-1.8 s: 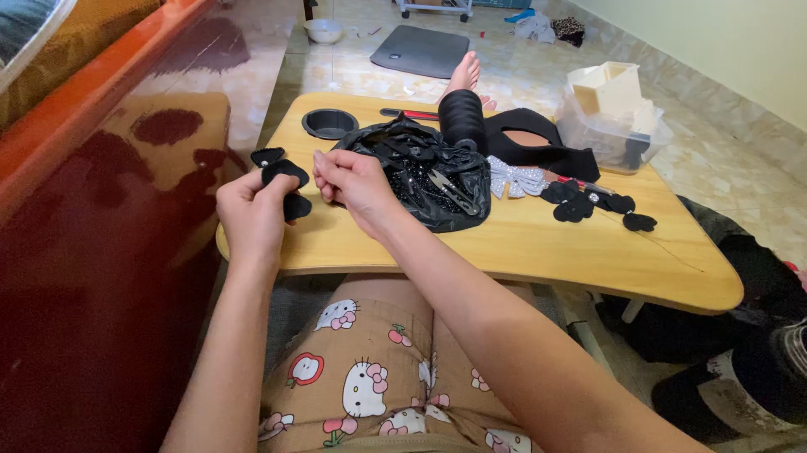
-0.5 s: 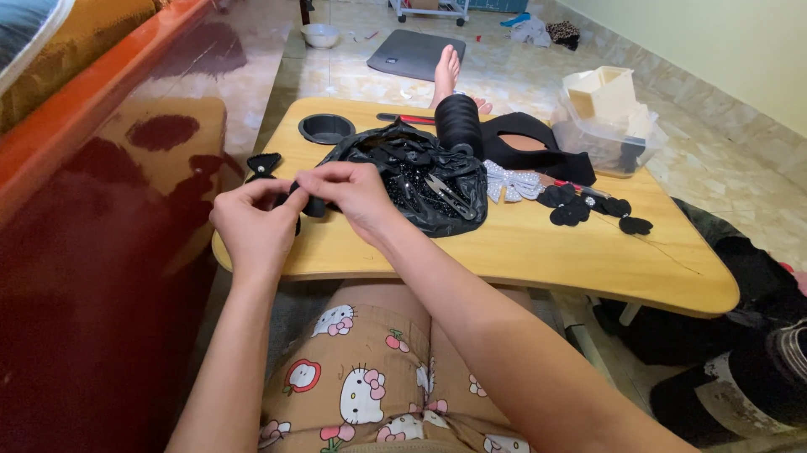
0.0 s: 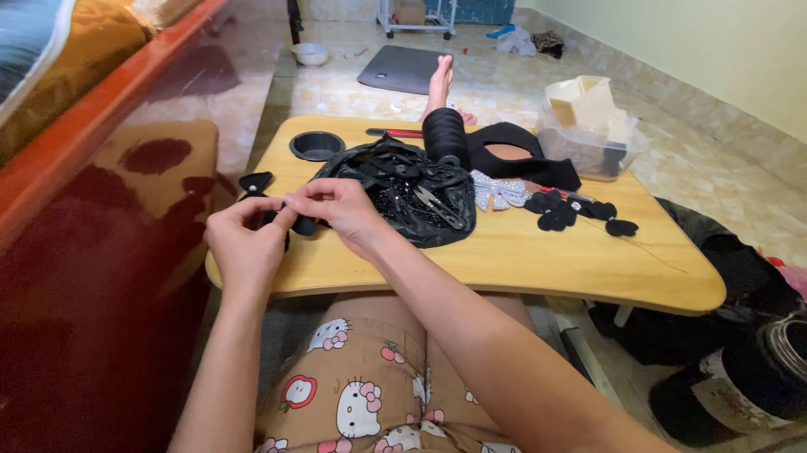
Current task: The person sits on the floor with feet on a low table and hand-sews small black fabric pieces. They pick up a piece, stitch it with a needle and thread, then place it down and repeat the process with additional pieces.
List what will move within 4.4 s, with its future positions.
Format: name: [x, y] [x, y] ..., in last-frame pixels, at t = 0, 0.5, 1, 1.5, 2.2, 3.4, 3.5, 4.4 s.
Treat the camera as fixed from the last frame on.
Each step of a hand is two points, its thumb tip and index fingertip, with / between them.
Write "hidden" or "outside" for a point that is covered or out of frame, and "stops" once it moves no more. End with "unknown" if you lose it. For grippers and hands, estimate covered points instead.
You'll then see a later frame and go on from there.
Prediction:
black fabric flower with bead: [290, 219] [291, 217] [250, 206] [278, 214] [274, 213] [287, 220] stops
left hand: [290, 205]/[284, 201] [294, 205]/[288, 200] [243, 191]/[243, 189] [290, 201]/[280, 198] [279, 203]/[273, 198] [298, 207]/[286, 198] stops
right hand: [289, 202]/[292, 196] [290, 195]/[293, 199] [298, 176]/[297, 197] [282, 198]/[284, 188] [304, 177]/[302, 187] [286, 200]/[290, 204] [288, 199]/[290, 205] [293, 191]/[295, 195]

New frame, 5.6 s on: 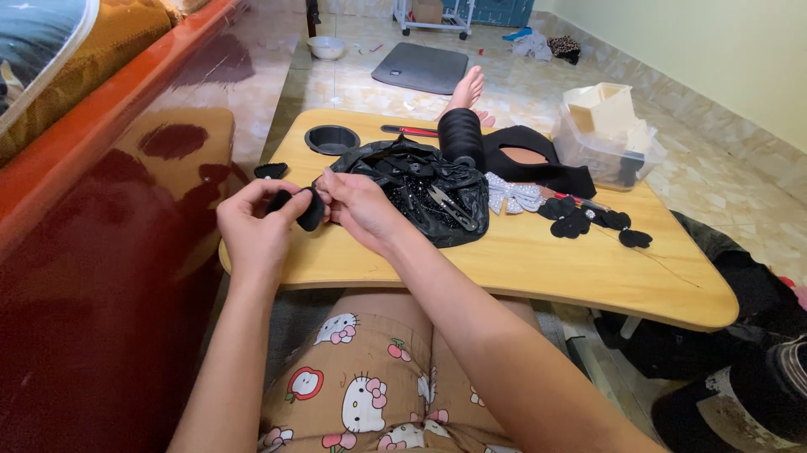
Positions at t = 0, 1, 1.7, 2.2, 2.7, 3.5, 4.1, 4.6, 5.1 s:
black fabric flower with bead: [299, 206] [299, 209] [306, 211] [301, 210] [303, 210] [309, 212] [279, 201] [281, 203] [303, 188]
left hand: [308, 196]/[298, 189] [310, 195]/[298, 188] [314, 200]/[309, 194] [311, 193]/[301, 191] [314, 196]/[304, 191] [315, 193]/[309, 193] [278, 180]/[276, 185] [293, 185]/[284, 183] [287, 176]/[277, 179]
right hand: [321, 170]/[316, 188] [307, 185]/[309, 189] [315, 178]/[309, 187] [307, 182]/[307, 189] [309, 184]/[307, 192] [318, 172]/[310, 188] [335, 155]/[339, 180] [300, 190]/[297, 190] [317, 167]/[315, 177]

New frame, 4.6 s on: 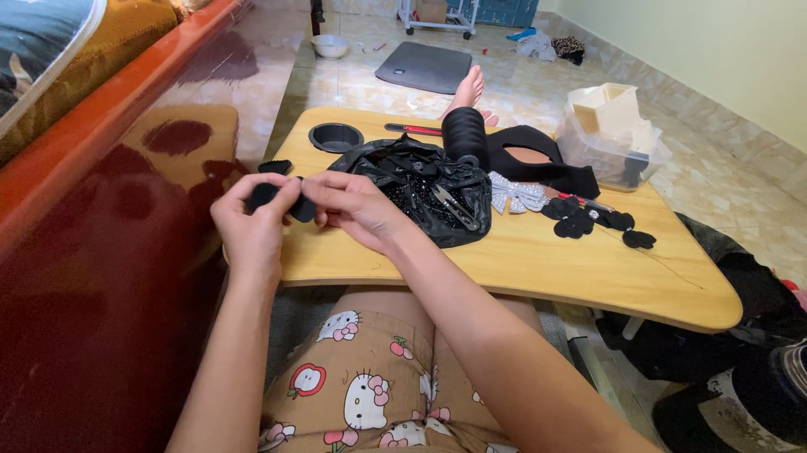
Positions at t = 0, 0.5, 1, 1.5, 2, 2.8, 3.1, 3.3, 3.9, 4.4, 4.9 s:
black fabric flower with bead: [285, 200] [307, 184] [315, 187] [341, 172] [324, 188] [343, 177] [326, 187] stops
left hand: [297, 181]/[288, 180] [291, 173]/[281, 176] [294, 181]/[289, 180] [262, 164]/[286, 193] [312, 190]/[310, 192] [298, 181]/[306, 192] [299, 179]/[302, 175] [300, 186]/[301, 183] [303, 191]/[295, 188] [311, 200]/[307, 195] [301, 196]/[303, 195]
right hand: [304, 186]/[301, 187] [321, 164]/[319, 174] [310, 186]/[323, 198] [348, 164]/[358, 179] [329, 171]/[334, 190] [362, 163]/[360, 181] [335, 169]/[340, 189] [321, 174]/[332, 191] [317, 184]/[332, 197] [321, 181]/[330, 201] [323, 180]/[329, 201]

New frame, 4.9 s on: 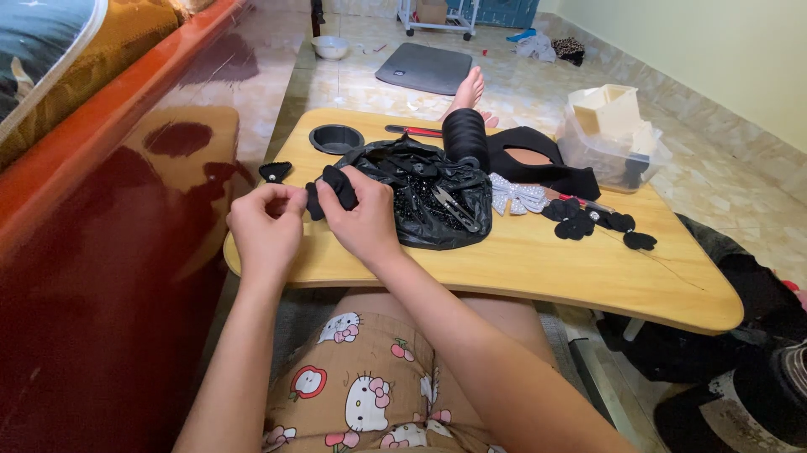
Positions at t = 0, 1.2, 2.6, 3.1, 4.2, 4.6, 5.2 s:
left hand: [302, 197]/[304, 195] [270, 177]/[279, 182] [314, 192]/[316, 193] [306, 192]/[310, 195] [318, 190]/[322, 183] [319, 192]/[317, 196] [314, 197]/[311, 201]

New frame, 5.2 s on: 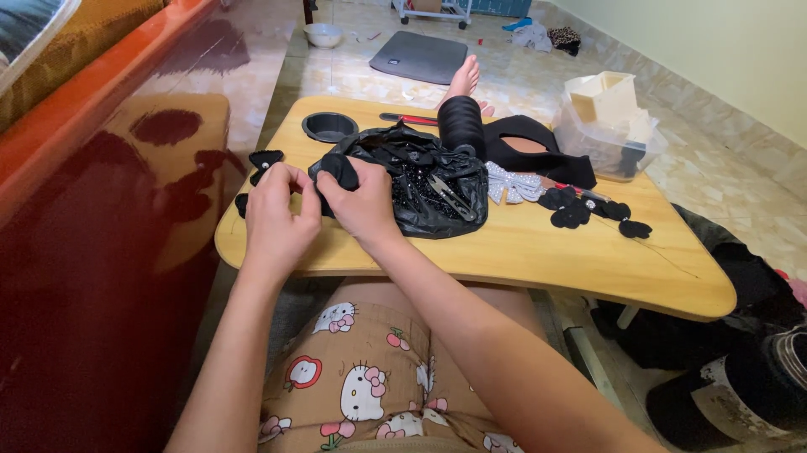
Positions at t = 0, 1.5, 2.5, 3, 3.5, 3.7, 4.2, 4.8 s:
black fabric flower with bead: [334, 179] [337, 177] [336, 178] [333, 178] [333, 180] [333, 179] [328, 175] [318, 185]
left hand: [308, 186]/[304, 190] [316, 181]/[322, 181] [321, 186]/[321, 196] [315, 190]/[318, 203] [272, 173]/[278, 187] [288, 181]/[280, 199] [308, 177]/[313, 183] [318, 180]/[314, 176]
right hand: [325, 173]/[337, 193] [331, 166]/[334, 187] [331, 167]/[329, 187] [331, 167]/[328, 177] [335, 160]/[336, 184] [336, 159]/[337, 186] [326, 159]/[330, 184] [333, 149]/[325, 184]

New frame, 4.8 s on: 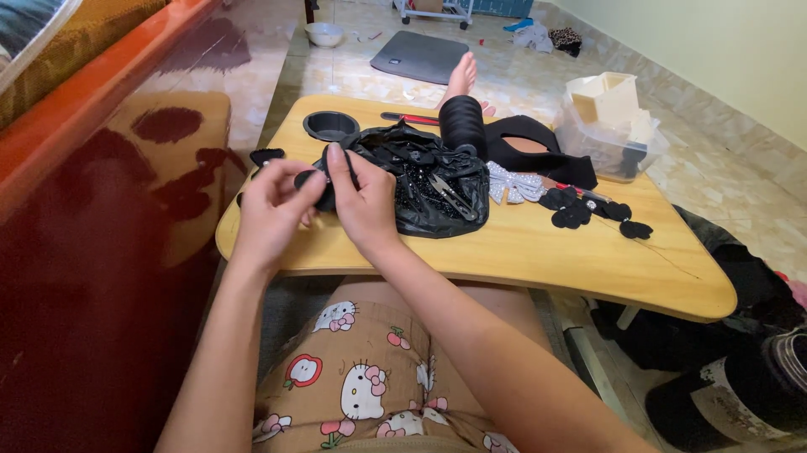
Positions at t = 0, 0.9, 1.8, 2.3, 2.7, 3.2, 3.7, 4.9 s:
black fabric flower with bead: [320, 184] [319, 179] [323, 185] [314, 179] [308, 177] [313, 179] [306, 175] [292, 185]
left hand: [320, 179]/[316, 175] [308, 175]/[318, 192] [304, 181]/[313, 193] [295, 172]/[305, 178] [293, 171]/[304, 177] [297, 172]/[308, 179] [291, 170]/[301, 176] [293, 183]/[287, 183]
right hand: [335, 148]/[326, 183] [363, 141]/[350, 164] [367, 152]/[360, 153] [349, 148]/[340, 169] [329, 149]/[331, 151] [340, 148]/[338, 159] [320, 159]/[326, 162] [322, 178]/[319, 181]

